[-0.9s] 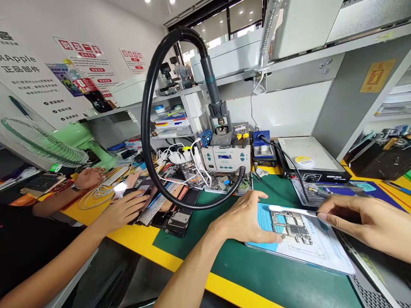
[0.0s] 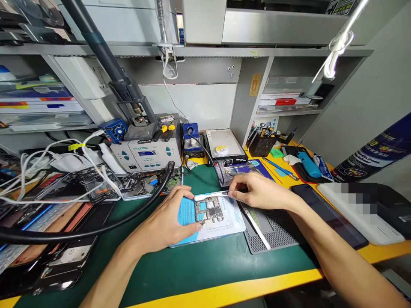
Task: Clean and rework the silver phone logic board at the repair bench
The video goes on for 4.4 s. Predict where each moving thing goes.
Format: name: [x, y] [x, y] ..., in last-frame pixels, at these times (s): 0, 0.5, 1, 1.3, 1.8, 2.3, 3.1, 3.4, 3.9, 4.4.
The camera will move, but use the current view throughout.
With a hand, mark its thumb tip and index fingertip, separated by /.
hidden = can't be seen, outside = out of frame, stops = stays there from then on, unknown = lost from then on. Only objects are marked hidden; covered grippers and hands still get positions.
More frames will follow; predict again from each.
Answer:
white toothbrush: [216, 195] [223, 194] [224, 194] [221, 196] [232, 194] [225, 188] [224, 196] [222, 195] [219, 195] [216, 199]
left hand: [198, 224]/[194, 200] [197, 224]/[196, 204] [197, 225]/[196, 204] [198, 231]/[195, 204] [197, 228]/[196, 204] [193, 221]/[194, 201] [192, 217]/[193, 196] [192, 217]/[194, 197] [192, 220]/[194, 199] [193, 221]/[195, 198]
right hand: [236, 193]/[234, 197] [240, 195]/[240, 198] [241, 193]/[242, 197] [237, 194]/[239, 199] [248, 195]/[246, 197] [241, 191]/[238, 191] [240, 195]/[242, 198] [239, 195]/[240, 199] [234, 197]/[233, 198] [232, 199]/[230, 200]

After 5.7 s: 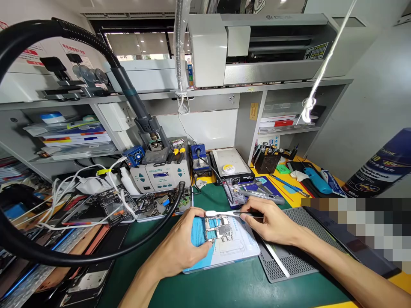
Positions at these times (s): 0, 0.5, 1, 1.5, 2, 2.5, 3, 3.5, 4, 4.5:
left hand: [206, 241]/[207, 218] [208, 243]/[205, 218] [205, 241]/[205, 218] [206, 241]/[207, 218] [210, 249]/[205, 218] [209, 249]/[205, 218] [208, 250]/[205, 218] [205, 242]/[205, 218] stops
right hand: [244, 217]/[243, 218] [244, 216]/[244, 218] [245, 216]/[245, 219] [245, 220]/[244, 223] [244, 221]/[244, 222] [243, 219]/[243, 218] [242, 218]/[245, 220] [246, 217]/[246, 220] [248, 213]/[249, 217] [250, 213]/[252, 217]

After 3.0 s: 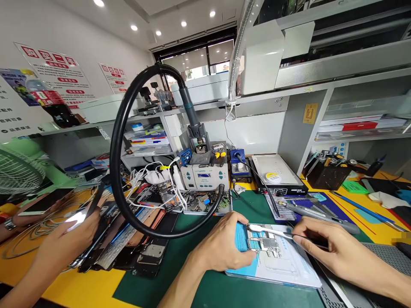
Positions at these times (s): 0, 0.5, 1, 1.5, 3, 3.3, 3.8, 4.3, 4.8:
white toothbrush: [277, 233] [276, 228] [280, 226] [281, 226] [284, 229] [284, 232] [284, 229] [288, 228] [293, 228]
left hand: [254, 257]/[248, 224] [249, 248]/[249, 225] [248, 247]/[249, 223] [247, 248]/[248, 224] [248, 251]/[248, 224] [247, 249]/[248, 225] [251, 250]/[248, 226] stops
right hand: [294, 234]/[297, 238] [299, 235]/[299, 238] [303, 231]/[304, 236] [304, 231]/[307, 237] [305, 235]/[308, 240] [305, 234]/[309, 241] [305, 234]/[310, 242] [311, 233]/[315, 239] [318, 233]/[321, 241]

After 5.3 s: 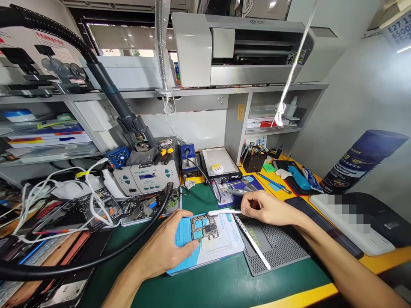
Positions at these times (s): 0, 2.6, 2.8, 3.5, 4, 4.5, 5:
silver phone logic board: [204, 228] [198, 222] [200, 217] [200, 228] [207, 219] [185, 202] [182, 203]
white toothbrush: [229, 211] [224, 216] [224, 188] [221, 186] [230, 180] [216, 190] [199, 215]
left hand: [194, 238]/[193, 219] [188, 242]/[190, 226] [189, 242]/[190, 217] [177, 222]/[189, 202] [191, 194]/[216, 200] [177, 184]/[198, 187] [175, 186]/[194, 187]
right hand: [244, 211]/[245, 215] [220, 225]/[216, 219] [213, 213]/[216, 211] [211, 208]/[227, 217] [215, 201]/[225, 213] [223, 196]/[225, 209] [211, 217]/[218, 226]

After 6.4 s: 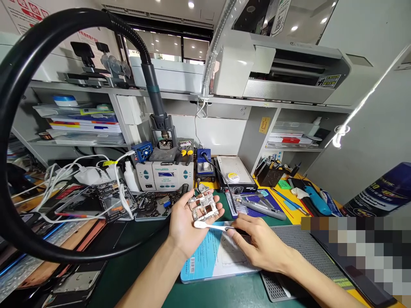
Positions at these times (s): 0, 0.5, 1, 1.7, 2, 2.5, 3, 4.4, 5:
silver phone logic board: [203, 206] [199, 203] [195, 202] [197, 205] [200, 207] [203, 211] [205, 213] [212, 219] [214, 217]
white toothbrush: [216, 228] [220, 220] [227, 213] [231, 213] [232, 209] [232, 205] [233, 204] [228, 210] [223, 219]
left hand: [197, 189]/[211, 190] [193, 188]/[206, 188] [189, 187]/[203, 187] [194, 191]/[206, 192] [198, 193]/[210, 195] [200, 193]/[213, 197] [205, 192]/[216, 199] [205, 197]/[223, 204] [197, 193]/[223, 203]
right hand: [231, 230]/[232, 238] [234, 224]/[239, 233] [239, 217]/[244, 226] [242, 215]/[245, 223] [243, 212]/[247, 221] [243, 209]/[245, 217] [244, 209]/[245, 216] [240, 223]/[238, 216] [234, 232]/[232, 226]

